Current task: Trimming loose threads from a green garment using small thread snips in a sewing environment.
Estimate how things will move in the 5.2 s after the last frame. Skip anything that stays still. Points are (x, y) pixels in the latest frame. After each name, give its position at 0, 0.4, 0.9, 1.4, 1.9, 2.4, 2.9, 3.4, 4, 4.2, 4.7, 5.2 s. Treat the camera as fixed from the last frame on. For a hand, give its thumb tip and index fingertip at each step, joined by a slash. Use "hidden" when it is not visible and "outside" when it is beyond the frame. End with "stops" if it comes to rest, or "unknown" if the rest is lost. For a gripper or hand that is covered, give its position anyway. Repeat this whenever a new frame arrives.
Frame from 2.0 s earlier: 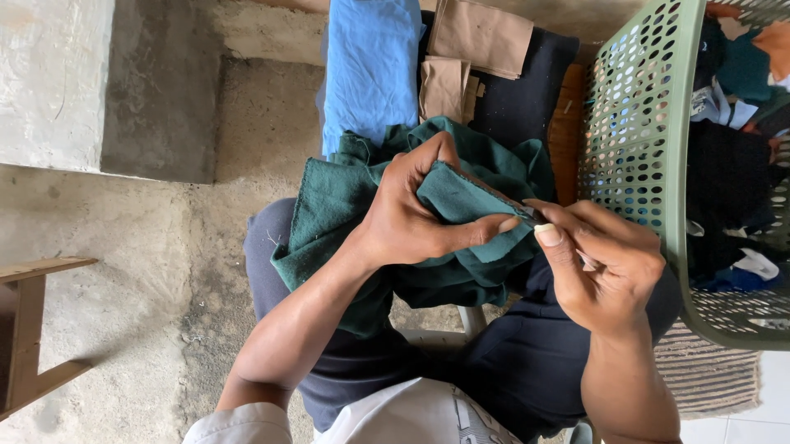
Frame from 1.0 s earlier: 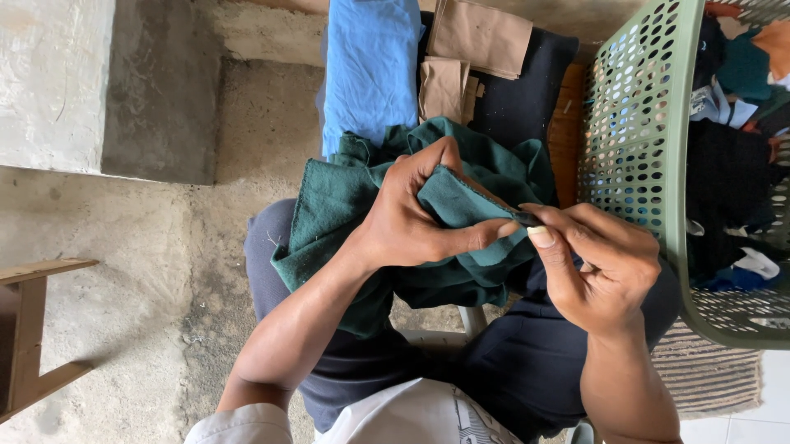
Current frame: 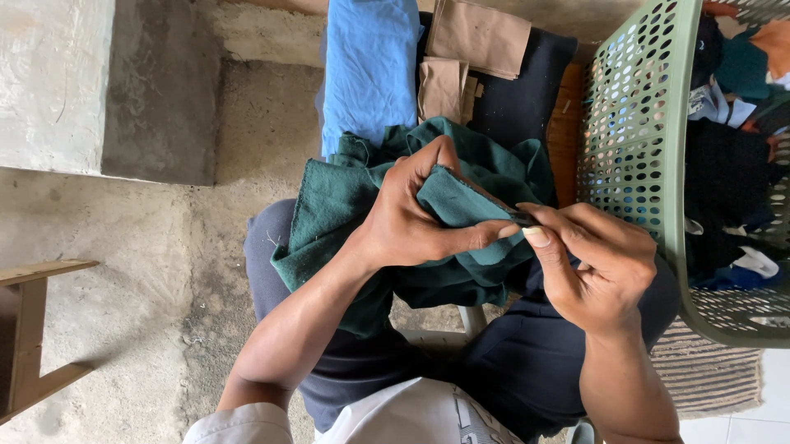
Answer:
small metal thread snips: (528, 221) (534, 217) (566, 231) (568, 220) (572, 198) (539, 214) (540, 213) (560, 234) (535, 214) (533, 213) (559, 237) (556, 239)
right hand: (536, 225)/(529, 210) (543, 218)/(534, 211) (520, 218)/(530, 216) (531, 210)/(535, 221) (559, 214)/(546, 195) (545, 215)/(532, 200) (544, 214)/(532, 205) (548, 216)/(535, 226) (543, 215)/(526, 214) (541, 216)/(525, 210) (540, 218)/(522, 216) (537, 218)/(517, 227)

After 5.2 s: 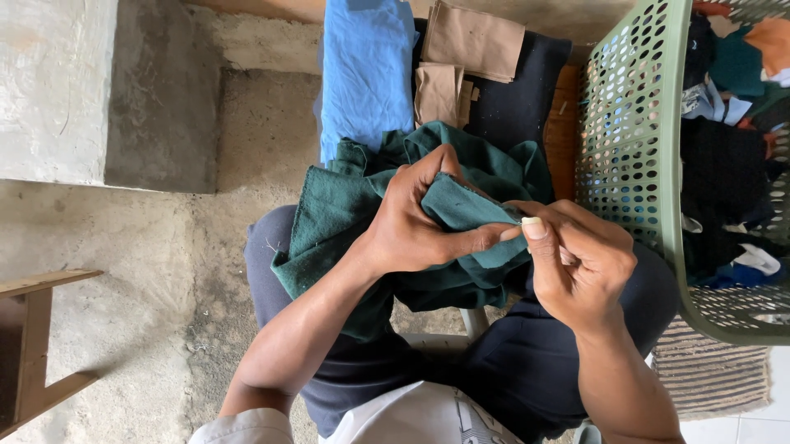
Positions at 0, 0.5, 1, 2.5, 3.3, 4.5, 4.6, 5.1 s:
dark green garment: (449, 212) (450, 214) (453, 214) (463, 219) (465, 222) stops
left hand: (512, 234)/(443, 202) (511, 236)/(443, 203) (514, 236)/(451, 207) (513, 243)/(462, 213) (510, 249)/(474, 216) (510, 248)/(477, 218) (510, 247)/(478, 217) (513, 250)/(484, 213)
right hand: (530, 219)/(512, 228) (530, 221)/(513, 226) (527, 221)/(508, 228) (522, 218)/(508, 201) (524, 211)/(508, 214) (523, 213)/(509, 214) (522, 212)/(509, 213) (517, 209)/(520, 215)

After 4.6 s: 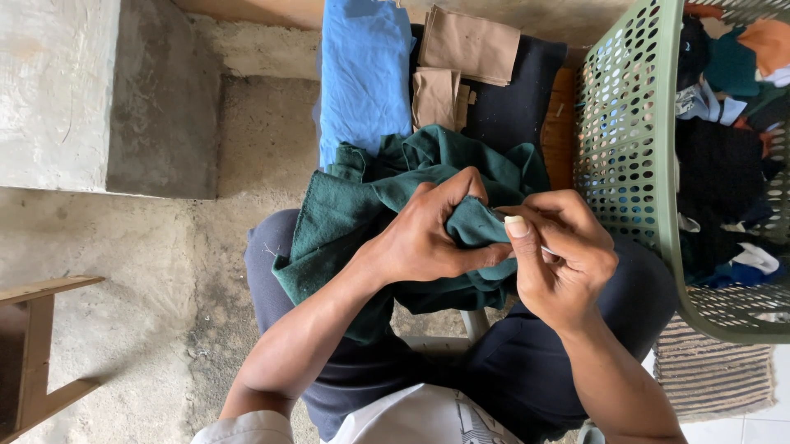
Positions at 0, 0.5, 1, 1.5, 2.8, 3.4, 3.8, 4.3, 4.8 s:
dark green garment: (464, 224) (466, 224) (445, 239) (451, 227) (438, 246) stops
small metal thread snips: (543, 247) (549, 229) (609, 208) (670, 188) (549, 217) (543, 225) (537, 221) (533, 219) (563, 227)
left hand: (507, 248)/(474, 218) (510, 251)/(480, 215) (456, 206)/(469, 170) (434, 151)/(392, 181) (485, 203)/(483, 175) (489, 207)/(493, 179) (488, 210)/(493, 177) (490, 212)/(493, 177) (490, 206)/(494, 178)
right hand: (518, 213)/(506, 214) (514, 210)/(517, 216) (569, 190)/(572, 207) (623, 195)/(621, 193) (561, 227)/(534, 205) (532, 227)/(530, 197) (529, 225)/(527, 206) (529, 222)/(526, 207) (523, 213)/(530, 215)

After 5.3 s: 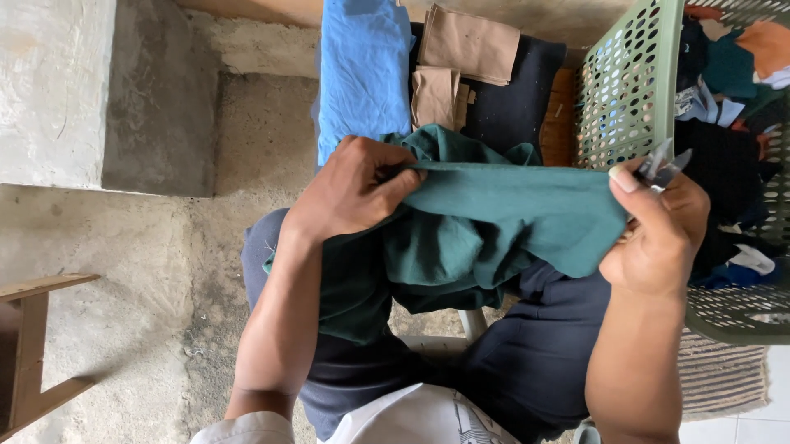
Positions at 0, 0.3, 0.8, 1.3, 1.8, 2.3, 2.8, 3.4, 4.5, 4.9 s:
dark green garment: (444, 228) (451, 229) (441, 256) (447, 242) (456, 225) (460, 204) (446, 254) (517, 231) (491, 252) (512, 229)
small metal thread snips: (658, 169) (685, 159) (540, 232) (577, 213) (733, 143) (727, 150) (591, 207) hidden outside outside
left hand: (414, 176)/(389, 192) (422, 164)/(363, 189) (475, 227)/(418, 239) (444, 223)/(438, 232) (417, 168)/(357, 194) (397, 107)/(356, 152) (547, 181)/(532, 191) (523, 200)/(474, 188) (603, 230)/(533, 219) (496, 233)/(445, 244)
right hand: (625, 181)/(621, 174) (650, 174)/(642, 168) (504, 248)/(495, 178) (539, 212)/(544, 215) (685, 150)/(686, 150) (681, 144)/(677, 164) (541, 196)/(560, 159) outside (788, 24)/(777, 45) outside

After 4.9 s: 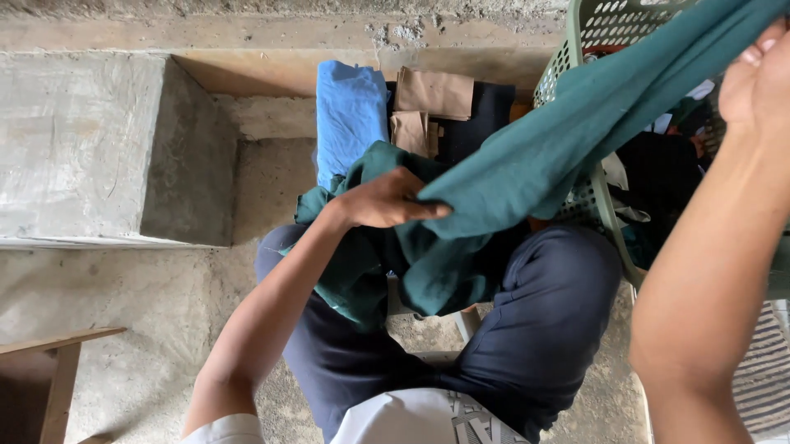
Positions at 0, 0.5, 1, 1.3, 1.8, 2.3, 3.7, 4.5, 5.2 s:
dark green garment: (463, 210) (428, 221) (438, 218) (425, 215) (420, 217) (406, 232) (410, 194) (408, 218) (394, 212)
small metal thread snips: (604, 48) (557, 82) (595, 79) (618, 106) (599, 125) (510, 188) (473, 173) (482, 176) (466, 188)
left hand: (446, 209)/(407, 222) (533, 151)/(462, 140) (486, 176)/(447, 169) (428, 162)/(419, 172) (423, 165)/(418, 162) (450, 198)/(444, 192) (442, 201)/(414, 184) (427, 185)/(400, 184) (422, 186)/(384, 182)
right hand: outside/(758, 32) (556, 103)/(505, 56) (543, 107)/(557, 99) (552, 134)/(577, 123) (552, 154)/(582, 148) (474, 207)/(475, 197) (447, 180)/(453, 194) (441, 185)/(445, 187) (453, 183)/(447, 171)

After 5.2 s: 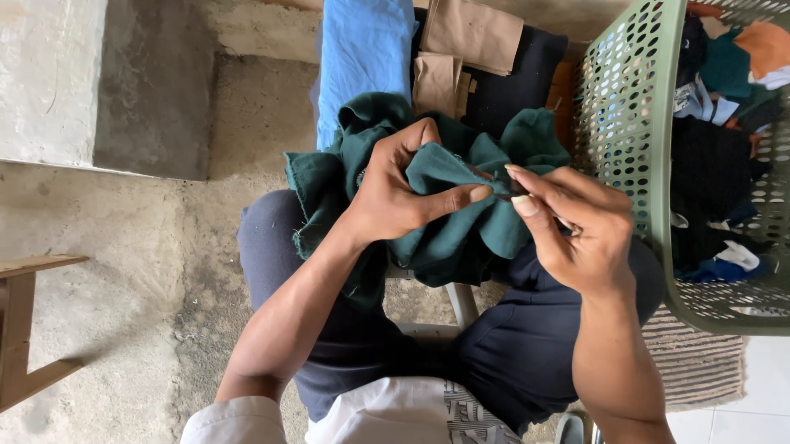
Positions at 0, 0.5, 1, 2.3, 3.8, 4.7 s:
dark green garment: (438, 222) (432, 190) (440, 193) (444, 194) stops
small metal thread snips: (533, 200) (544, 212) (538, 222) (547, 225) (529, 198) (676, 102)
left hand: (480, 192)/(430, 179) (483, 218)/(435, 189) (485, 236)/(446, 192) (486, 235)/(446, 192) (486, 234)/(459, 188) (488, 214)/(447, 181)
right hand: (517, 190)/(512, 172) (526, 209)/(510, 192) (511, 222)/(501, 213) (505, 221)/(502, 219) (492, 198)/(498, 214) (633, 90)/(659, 70)

